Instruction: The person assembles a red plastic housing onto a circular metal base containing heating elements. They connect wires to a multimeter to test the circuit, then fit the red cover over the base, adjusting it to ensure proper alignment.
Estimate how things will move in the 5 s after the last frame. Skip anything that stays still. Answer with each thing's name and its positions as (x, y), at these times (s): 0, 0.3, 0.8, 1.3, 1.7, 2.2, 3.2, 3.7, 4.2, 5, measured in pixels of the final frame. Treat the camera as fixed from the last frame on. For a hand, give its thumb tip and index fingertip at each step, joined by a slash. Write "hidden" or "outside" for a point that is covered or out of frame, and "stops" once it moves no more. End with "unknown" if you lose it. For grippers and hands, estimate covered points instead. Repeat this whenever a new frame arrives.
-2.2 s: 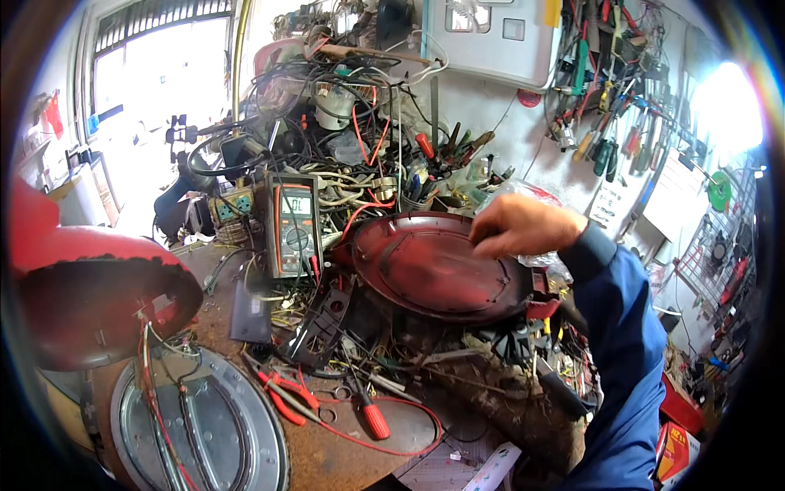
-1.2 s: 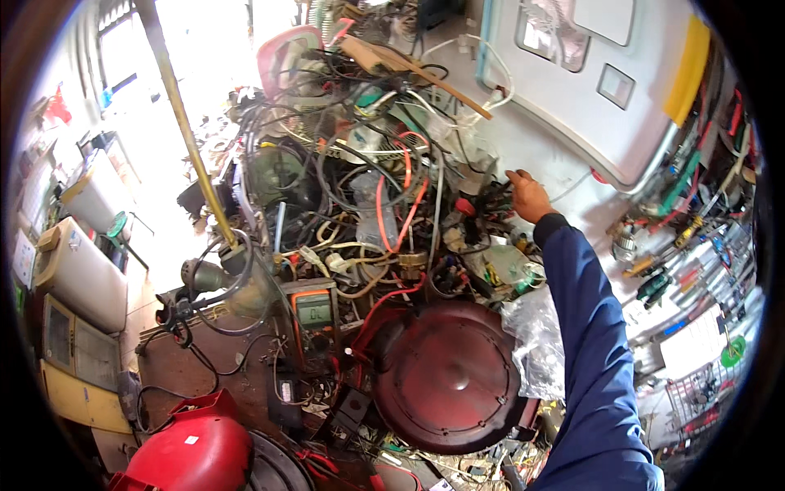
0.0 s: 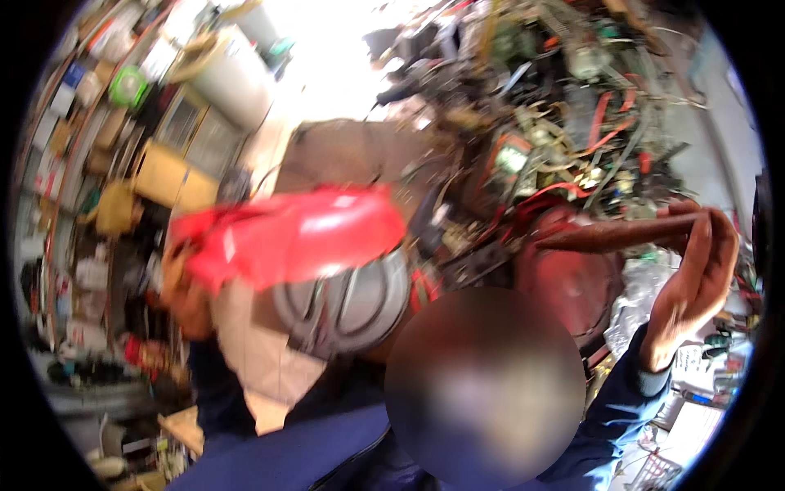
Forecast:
red plastic housing cover: (288, 239) (288, 231) (287, 233) (288, 247) (288, 251) (293, 256) (297, 262) (296, 253) stops
wooden-handled tool: (619, 233) (337, 321) (295, 292) (302, 295) (298, 301) hidden hidden hidden hidden hidden
left hand: (199, 270)/(190, 249) (210, 255)/(198, 240) (217, 257)/(203, 244) (222, 272)/(207, 259) (222, 282)/(208, 270) (230, 287)/(213, 277) (232, 291)/(214, 282) (231, 312)/(215, 300) (263, 326)/(268, 336) (272, 302)/(277, 315)
right hand: (704, 220)/(697, 199) (394, 313)/(397, 290) (313, 289)/(315, 267) (318, 290)/(322, 272) (315, 294)/(314, 281) (308, 302)/(303, 290) (314, 304)/(318, 296) (326, 318)/(330, 299) (422, 370)/(428, 380) (458, 299)/(464, 298)

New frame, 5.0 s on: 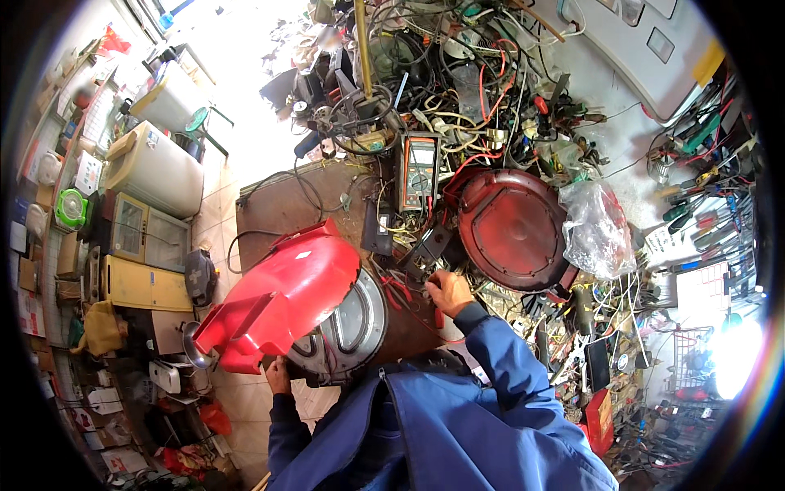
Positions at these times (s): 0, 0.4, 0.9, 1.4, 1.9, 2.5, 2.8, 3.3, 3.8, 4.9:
black plastic bracket: (427, 252) (427, 252) (427, 252) (420, 245) (488, 180) (529, 210) stops
multimeter probe with black lead: hidden hidden hidden hidden hidden (458, 302) (458, 302) (476, 315) (542, 339) (434, 285)
multimeter probe with red lead: hidden hidden hidden hidden hidden (453, 306) (453, 306) (453, 306) (453, 306) (405, 301)
left hand: (277, 355)/(285, 364) (276, 356)/(284, 363) (277, 356)/(285, 363) (278, 355)/(285, 368) (281, 355)/(286, 369) (278, 363)/(284, 372) (304, 373)/(308, 378) (363, 367)/(359, 368) (425, 346)/(427, 338) (426, 353)/(429, 343)
right hand: (427, 285)/(433, 282) (438, 278)/(448, 271) (428, 275)/(428, 262) (428, 261)/(427, 256) (492, 199)/(494, 196) (466, 339)/(475, 338) (462, 322)/(469, 317) (469, 315)/(475, 308) (526, 344)/(533, 332) (431, 292)/(442, 294)

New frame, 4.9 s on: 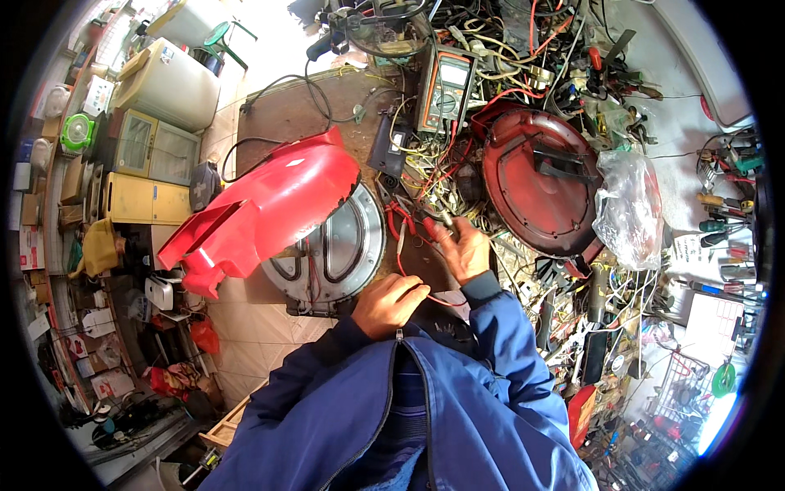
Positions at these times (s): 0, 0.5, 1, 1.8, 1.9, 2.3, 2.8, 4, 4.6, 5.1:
multimeter probe with black lead: (442, 221) (447, 306) (398, 308) (408, 300) (403, 312) (408, 301) (427, 299) (425, 288) (410, 253) (420, 254)
multimeter probe with red lead: (405, 233) (375, 265) (356, 275) (389, 257) (396, 262) (404, 287) (421, 280) (419, 283) (410, 246) (433, 238)
left hand: (418, 299)/(424, 288) (387, 275)/(395, 265) (345, 269)/(375, 275) (381, 282)/(393, 288) (385, 286)/(393, 291) (393, 298)/(396, 295) (401, 304)/(409, 310) (349, 310)/(351, 308) (260, 288)/(249, 280) (249, 269)/(254, 272)
right hand: (437, 229)/(449, 234) (449, 310)/(452, 297) (393, 323)/(398, 300) (417, 306)/(427, 294) (415, 314)/(424, 304) (403, 312)/(407, 293) (414, 299)/(409, 280) (414, 283)/(414, 284) (409, 248)/(406, 247) (420, 256)/(417, 250)

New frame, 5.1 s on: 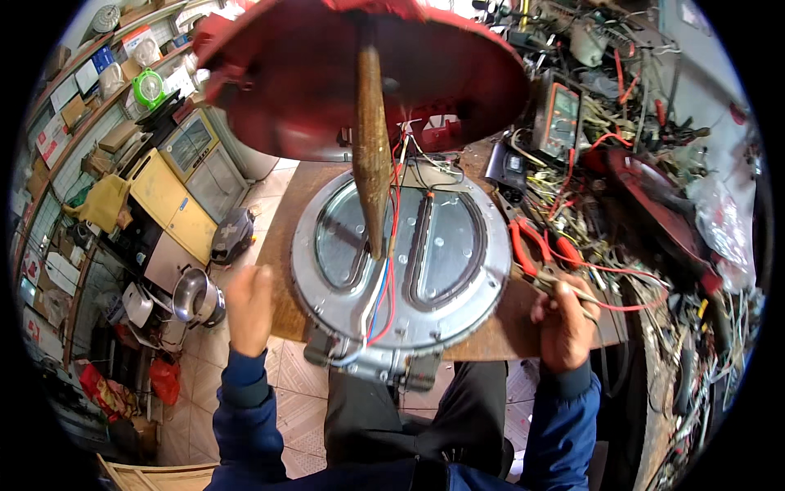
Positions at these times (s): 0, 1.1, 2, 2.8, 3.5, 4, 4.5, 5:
multimeter probe with black lead: (554, 292) (513, 188) (516, 188) (509, 190) stops
multimeter probe with red lead: (558, 285) (509, 177) (513, 177) (508, 179) stops
left hand: (263, 272)/(267, 284) (288, 189)/(290, 202) (358, 206)/(369, 180) unknown
right hand: (564, 284)/(555, 282) (515, 166)/(506, 182) (522, 166)/(511, 182) (517, 169)/(505, 183) stops

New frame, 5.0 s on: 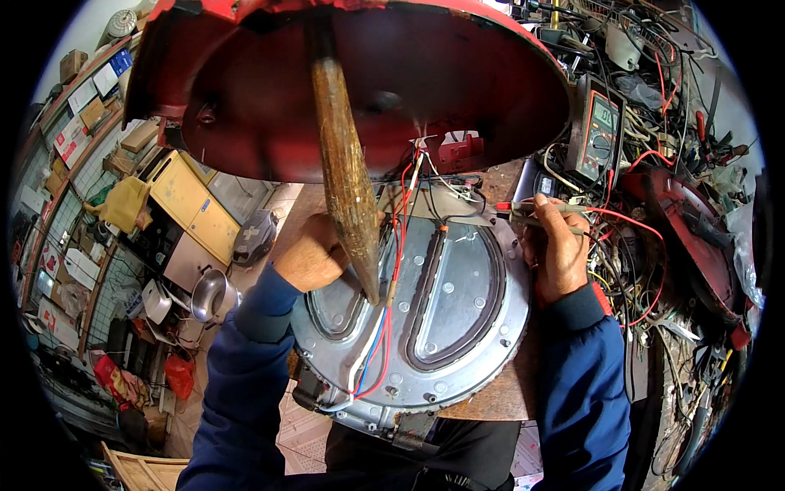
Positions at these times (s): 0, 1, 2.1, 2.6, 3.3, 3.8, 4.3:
multimeter probe with black lead: (535, 222) (545, 219) (542, 221) (545, 218) (547, 211) stops
right hand: (544, 196)/(528, 211) (542, 202)/(531, 203) (542, 201)/(525, 209) (543, 196)/(530, 210) (553, 189)/(540, 202) stops

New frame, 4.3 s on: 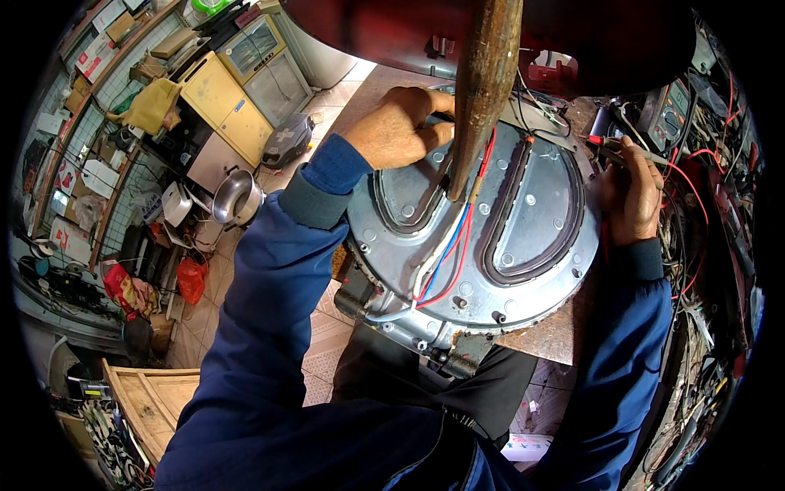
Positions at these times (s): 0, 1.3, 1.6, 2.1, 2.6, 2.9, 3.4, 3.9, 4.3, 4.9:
multimeter probe with black lead: (621, 157) (620, 160) (619, 160) (620, 159) (612, 154) (609, 154) (609, 151) (609, 146) (606, 147) (612, 150)
red, white and blue wire bundle: (448, 249) (448, 249) (448, 249) (448, 249) (448, 249) (444, 244) (443, 249) (433, 246) (428, 239) (429, 239)
left hand: (448, 130)/(462, 116) (443, 134)/(468, 118) (452, 131)/(469, 115) (434, 122)/(443, 109) (399, 291)/(394, 268) (426, 307)/(432, 285) (421, 312)/(429, 283) (402, 293)/(397, 257) (395, 284)/(397, 252) (393, 283)/(395, 248)
right hand: (632, 138)/(616, 147) (625, 144)/(613, 145) (623, 142)/(611, 148) (623, 139)/(612, 147) (615, 132)/(604, 147) (613, 132)/(598, 151) (612, 131)/(601, 145) stops

